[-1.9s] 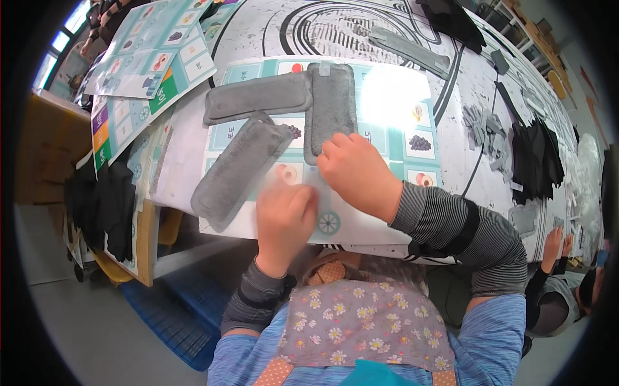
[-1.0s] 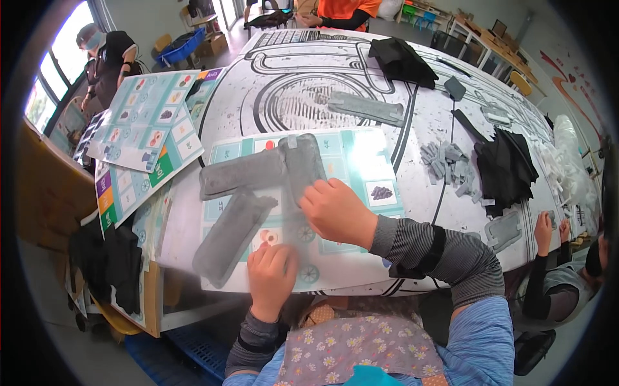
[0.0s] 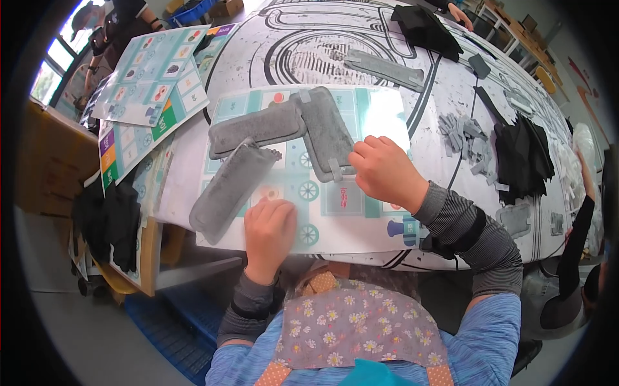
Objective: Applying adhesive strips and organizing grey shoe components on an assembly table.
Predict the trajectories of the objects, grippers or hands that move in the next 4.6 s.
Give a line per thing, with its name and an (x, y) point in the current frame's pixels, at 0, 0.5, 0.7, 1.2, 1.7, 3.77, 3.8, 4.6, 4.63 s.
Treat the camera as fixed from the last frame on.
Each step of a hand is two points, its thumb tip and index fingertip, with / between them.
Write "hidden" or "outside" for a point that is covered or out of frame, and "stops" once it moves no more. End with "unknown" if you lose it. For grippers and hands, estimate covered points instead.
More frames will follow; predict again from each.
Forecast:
left hand: (293, 213)/(291, 209) (294, 214)/(293, 209) (289, 215)/(289, 211) (288, 229)/(289, 226) (298, 246)/(298, 244) (292, 199)/(283, 197) (293, 200)/(284, 198) (278, 183)/(269, 179) (277, 182)/(268, 178)
right hand: (364, 172)/(363, 169) (362, 183)/(365, 181) (413, 145)/(413, 143) (456, 146)/(459, 137) (459, 125)/(462, 125) (279, 141)/(285, 130) (280, 142)/(286, 132) (273, 142)/(278, 133) (273, 142)/(278, 133)

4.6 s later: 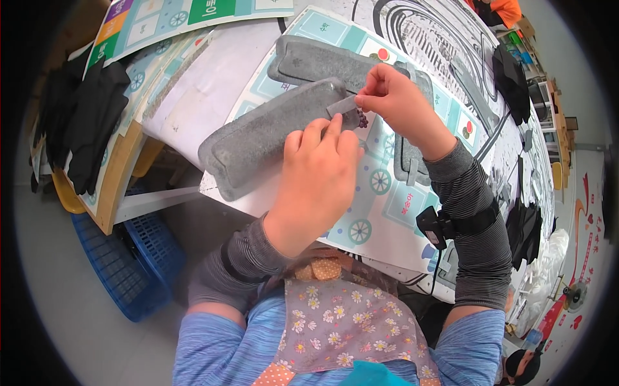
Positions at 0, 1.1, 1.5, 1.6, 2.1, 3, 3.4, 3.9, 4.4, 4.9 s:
small grey adhesive strip: hidden (325, 177) (246, 206) (233, 197) (220, 181) (222, 173) stops
small grey adhesive strip: hidden hidden hidden hidden (232, 228) (233, 206) (234, 203) (230, 208) (226, 213) (298, 184)
left hand: (353, 154)/(346, 144) (323, 190)/(316, 182) (257, 212)/(248, 204) (240, 212)/(232, 207) (231, 226)/(224, 223) (233, 205)/(225, 206) (231, 204)/(224, 205) (221, 200)/(219, 202) (219, 217)/(220, 212) (265, 191)/(289, 168)
right hand: (358, 99)/(371, 94) (337, 152)/(342, 144) (264, 200)/(264, 193) (251, 191)/(254, 185) (238, 172)/(248, 176) (245, 170)/(255, 166) (251, 197)/(236, 181) (271, 171)/(259, 149) (347, 143)/(344, 128) (325, 221)/(330, 205)

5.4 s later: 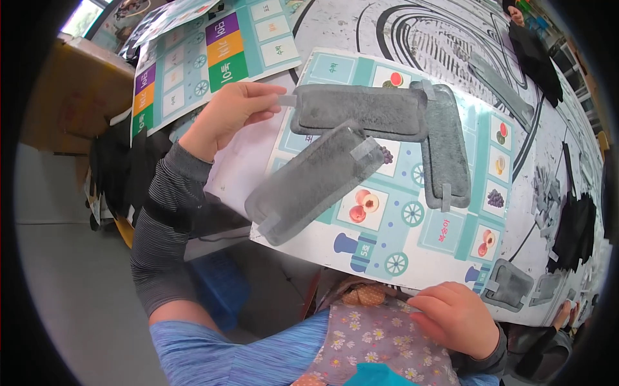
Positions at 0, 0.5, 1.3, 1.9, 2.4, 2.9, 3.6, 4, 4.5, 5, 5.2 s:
small grey adhesive strip: (287, 100) (308, 110) (305, 114) (312, 112) hidden hidden hidden hidden hidden hidden hidden
small grey adhesive strip: hidden hidden hidden hidden hidden (536, 184) (477, 102) (421, 117) (411, 115) stops
left hand: (277, 93)/(282, 90) (289, 107)/(291, 112) (288, 111)/(288, 117) (294, 116)/(303, 105) (292, 124)/(306, 116) (286, 123)/(301, 116) (361, 109)/(376, 102) (375, 122)/(393, 115) (378, 122)/(397, 115) (383, 127)/(398, 120) (382, 128)/(397, 121)
right hand: (419, 322)/(415, 303) (417, 314)/(415, 295) (417, 311)/(416, 292) (418, 312)/(417, 295) (548, 223)/(550, 213) (539, 186)/(545, 190) (493, 108)/(488, 104) (430, 111)/(443, 106) (425, 108)/(431, 105) (419, 115)/(429, 104) (418, 116)/(427, 105)

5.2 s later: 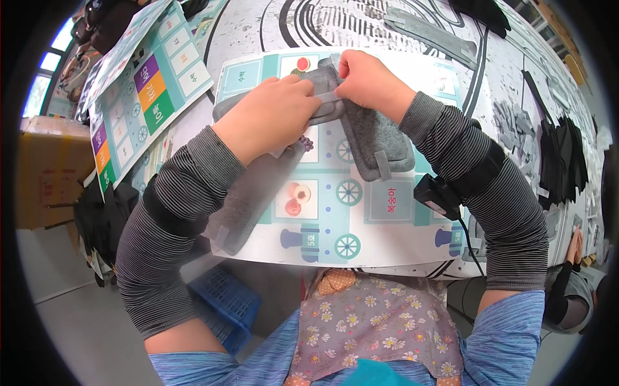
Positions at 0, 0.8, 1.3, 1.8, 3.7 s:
grey padded shoe piece: (314, 96) (314, 96) (314, 96) (304, 93) (261, 107)
small grey adhesive strip: hidden hidden hidden (228, 121) (219, 134)
small grey adhesive strip: (327, 97) (328, 96) (328, 96) (324, 96) (301, 79)
left hand: (299, 116)/(314, 104) (318, 54)/(335, 59) (318, 66)/(323, 68) (331, 67)/(319, 70) (301, 173)/(294, 146)
right hand: (338, 92)/(345, 77) (359, 58)/(344, 54) (354, 63)/(343, 60) (352, 63)/(352, 64) (302, 73)/(313, 79)

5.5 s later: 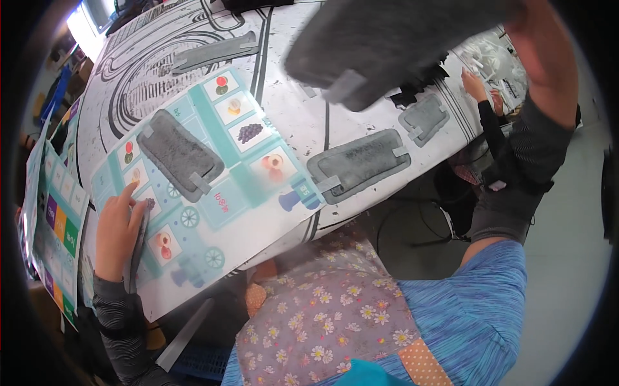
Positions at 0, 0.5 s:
grey padded shoe piece: (397, 41) (381, 106)
small grey adhesive strip: (343, 87) (326, 148)
left hand: (138, 205)/(134, 184) (163, 231)/(152, 204)

